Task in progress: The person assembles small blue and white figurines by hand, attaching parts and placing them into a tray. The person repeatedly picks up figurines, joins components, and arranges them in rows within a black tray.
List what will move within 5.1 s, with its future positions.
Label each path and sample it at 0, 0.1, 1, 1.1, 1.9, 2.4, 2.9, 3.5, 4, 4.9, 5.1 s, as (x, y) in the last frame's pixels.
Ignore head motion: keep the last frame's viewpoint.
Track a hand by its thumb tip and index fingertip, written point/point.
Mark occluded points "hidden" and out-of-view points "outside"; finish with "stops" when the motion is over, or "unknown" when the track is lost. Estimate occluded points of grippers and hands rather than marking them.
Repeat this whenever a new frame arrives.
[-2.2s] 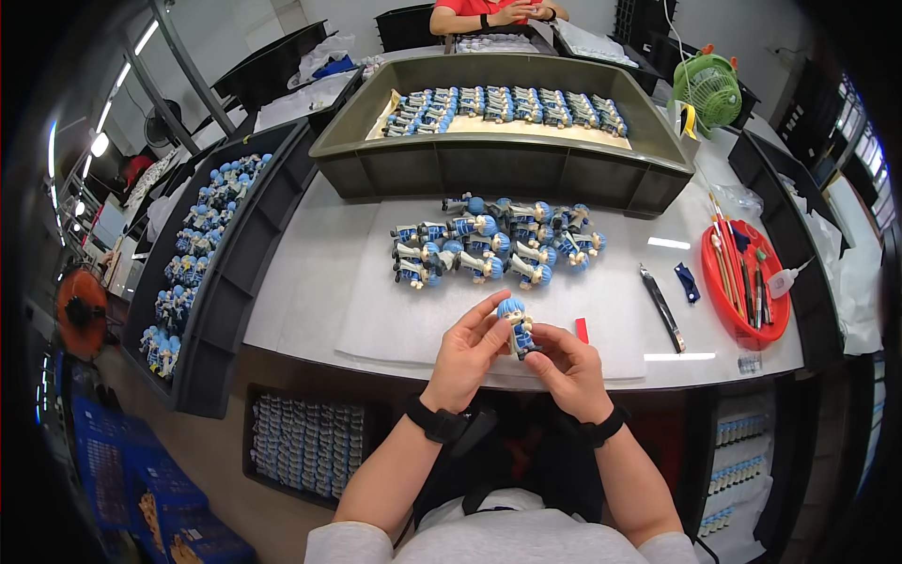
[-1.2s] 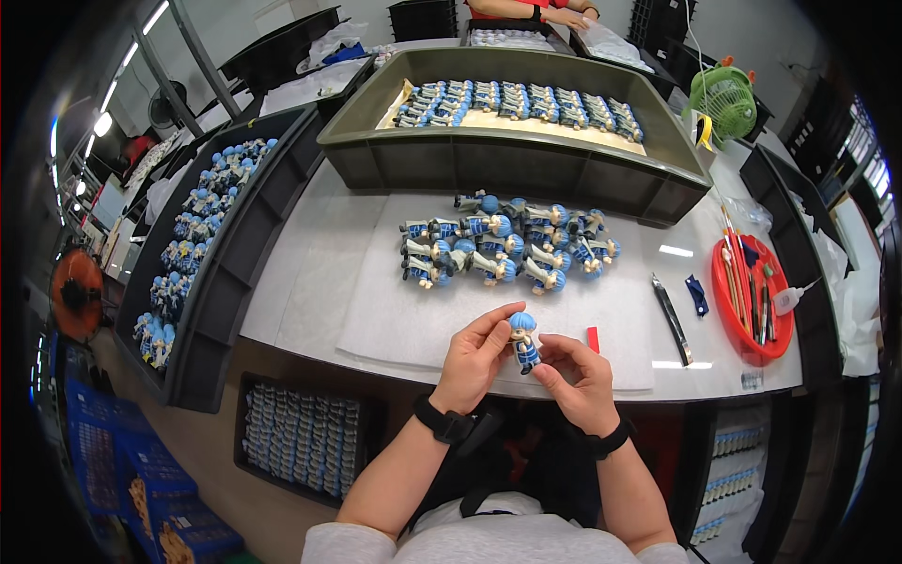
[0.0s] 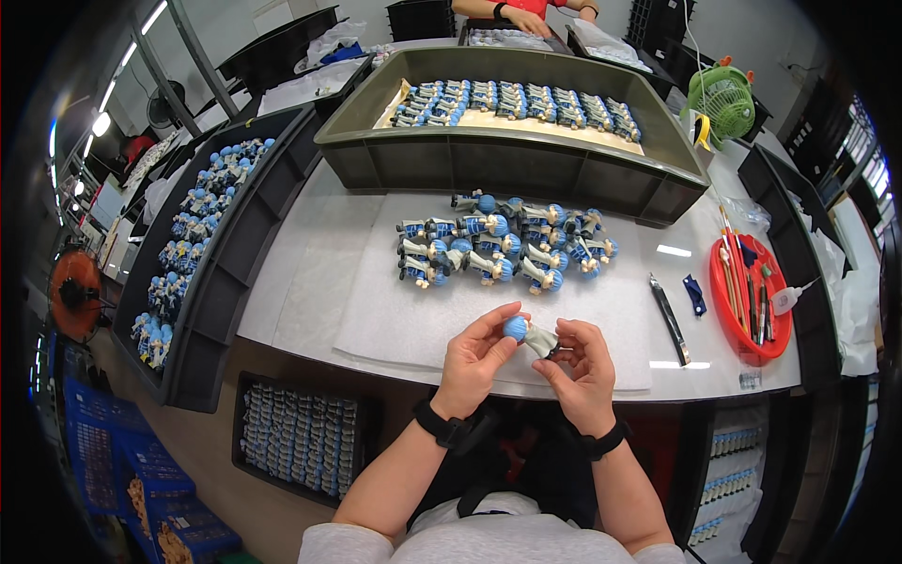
blue-haired figurine: (531, 336) (530, 334) (529, 339) (531, 340) (751, 474) (698, 529) hidden hidden hidden hidden hidden
blue-haired figurine: (454, 254) (454, 254) (454, 254) (454, 254) (454, 254) (454, 254) (454, 254) (454, 254) (448, 247) (534, 330) (536, 329)
left hand: (515, 339)/(518, 306) (511, 334)/(516, 304) (509, 336)/(515, 307) (512, 341)/(516, 309) (477, 315)/(479, 289) (474, 315)/(477, 290) (490, 332)/(489, 310) (503, 307)/(507, 285) (453, 263)/(446, 246) (512, 326)/(518, 310) (513, 327)/(521, 310)
right hand: (536, 366)/(559, 323) (536, 369)/(558, 325) (529, 373)/(549, 329) (536, 365)/(550, 331) (761, 481)/(767, 479) (711, 532)/(714, 532) (727, 522)/(732, 522) (664, 417)/(668, 395) (536, 354)/(533, 339) (542, 356)/(539, 324) (543, 357)/(540, 326)

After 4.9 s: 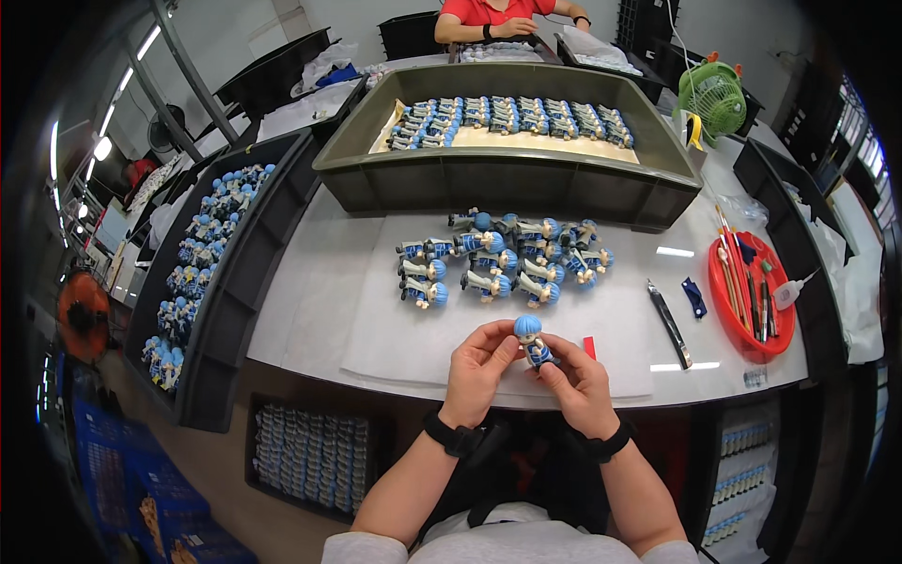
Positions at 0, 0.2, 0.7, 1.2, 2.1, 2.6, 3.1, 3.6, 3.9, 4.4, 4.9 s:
blue-haired figurine: (533, 343) (535, 341) (526, 348) (531, 342) (528, 344) (529, 348) (529, 350) (683, 353) (772, 470) (736, 521) hidden
left hand: (511, 340)/(517, 324) (513, 340)/(520, 324) (509, 341)/(516, 320) (509, 337)/(519, 315) (510, 341)/(511, 312) (512, 345)/(517, 314) (512, 352)/(514, 318) (463, 320)/(481, 307) (460, 314)/(475, 304) (446, 312)/(457, 298) (459, 325)/(457, 303)
right hand: (542, 368)/(539, 337) (543, 369)/(540, 338) (535, 381)/(544, 341) (540, 373)/(548, 341) (539, 374)/(546, 341) (557, 359)/(544, 347) (541, 369)/(541, 344) (692, 367)/(699, 344) (769, 478)/(776, 472) (736, 529)/(739, 523) (732, 529)/(731, 530)

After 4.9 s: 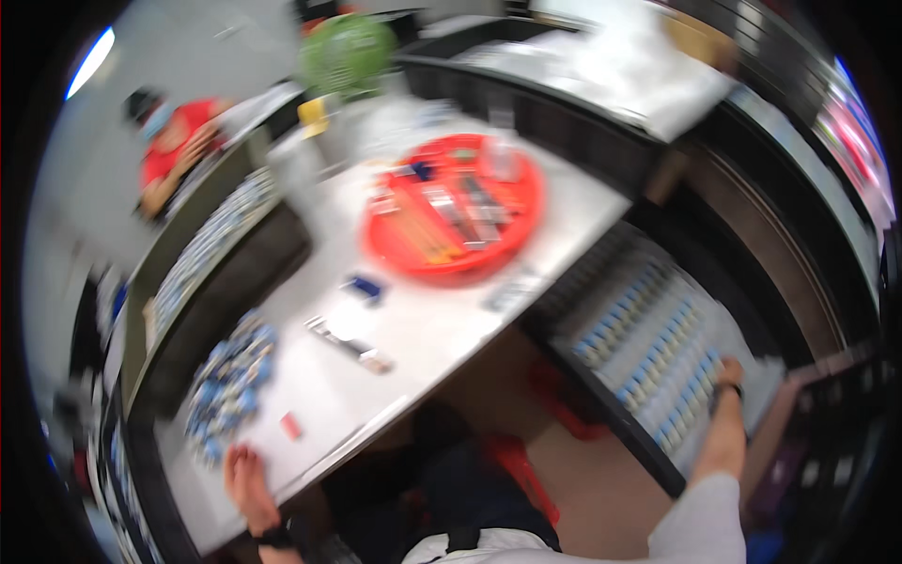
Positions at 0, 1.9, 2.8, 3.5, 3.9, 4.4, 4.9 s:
left hand: (239, 462)/(233, 444) (238, 456)/(246, 440) stops
right hand: (718, 364)/(720, 364) (266, 471)/(254, 448) (279, 471)/(265, 435) (277, 477)/(264, 434) (278, 479)/(265, 436) stops

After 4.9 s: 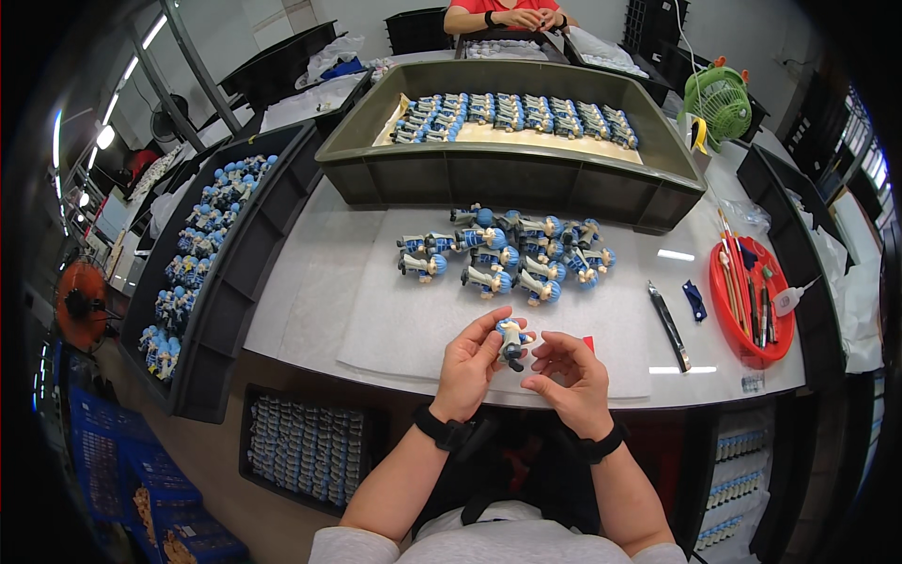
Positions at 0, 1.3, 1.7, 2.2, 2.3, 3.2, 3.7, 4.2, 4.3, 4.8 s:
blue-haired figurine: (512, 343) (700, 372) (753, 516) (731, 524) (731, 522) hidden hidden hidden hidden hidden
blue-haired figurine: (541, 227) (541, 227) (541, 227) (541, 227) (541, 227) (541, 227) (543, 226) (520, 339) (510, 350) (517, 347)
left hand: (498, 333)/(510, 309) (459, 313)/(472, 299) (453, 308)/(462, 297) (448, 305)/(463, 297) (445, 309)/(459, 299) (507, 315)/(513, 297) (545, 238)/(549, 222) (527, 317)/(531, 306) (513, 327)/(518, 318) (500, 331)/(514, 312)
right hand: (522, 385)/(541, 336) (690, 386)/(698, 365) (749, 520)/(756, 519) (731, 528)/(735, 526) (728, 526)/(733, 522) (645, 435)/(645, 412) (514, 372)/(512, 354) (512, 383)/(530, 328) (516, 378)/(528, 333) (531, 367)/(540, 331)

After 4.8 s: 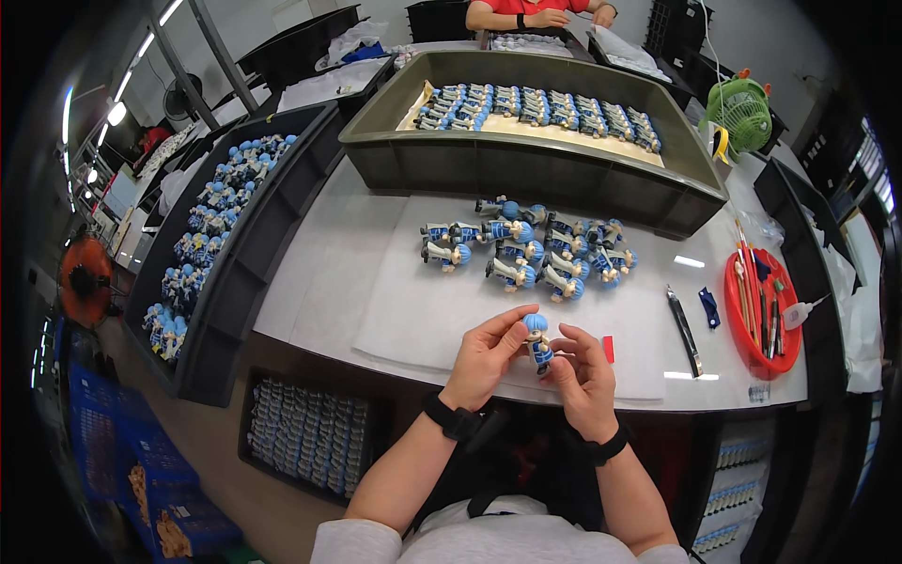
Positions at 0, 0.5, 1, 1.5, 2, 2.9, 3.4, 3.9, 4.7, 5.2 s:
right hand: (551, 363)/(561, 327) (539, 370)/(563, 325) (533, 380)/(563, 326) (537, 375)/(554, 338) stops

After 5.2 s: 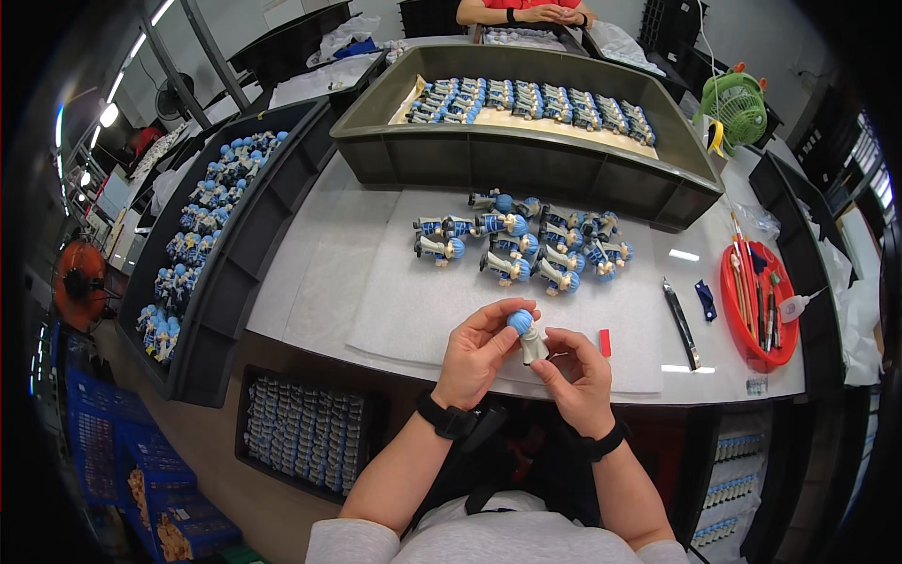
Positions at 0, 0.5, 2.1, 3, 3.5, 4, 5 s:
blue-haired figurine: (528, 336) (528, 337) (529, 338) (529, 337) (524, 336) (608, 334) (730, 524)
left hand: (515, 330)/(521, 301) (515, 331)/(522, 302) (513, 331)/(522, 303) (515, 331)/(523, 303) (510, 335)/(518, 306) (488, 313)/(496, 297) (513, 327)/(508, 299)
right hand: (534, 365)/(547, 335) (533, 366)/(547, 333) (534, 364)/(546, 338) (533, 365)/(547, 337) (534, 363)/(541, 336) (618, 357)/(620, 333) (729, 531)/(733, 528)

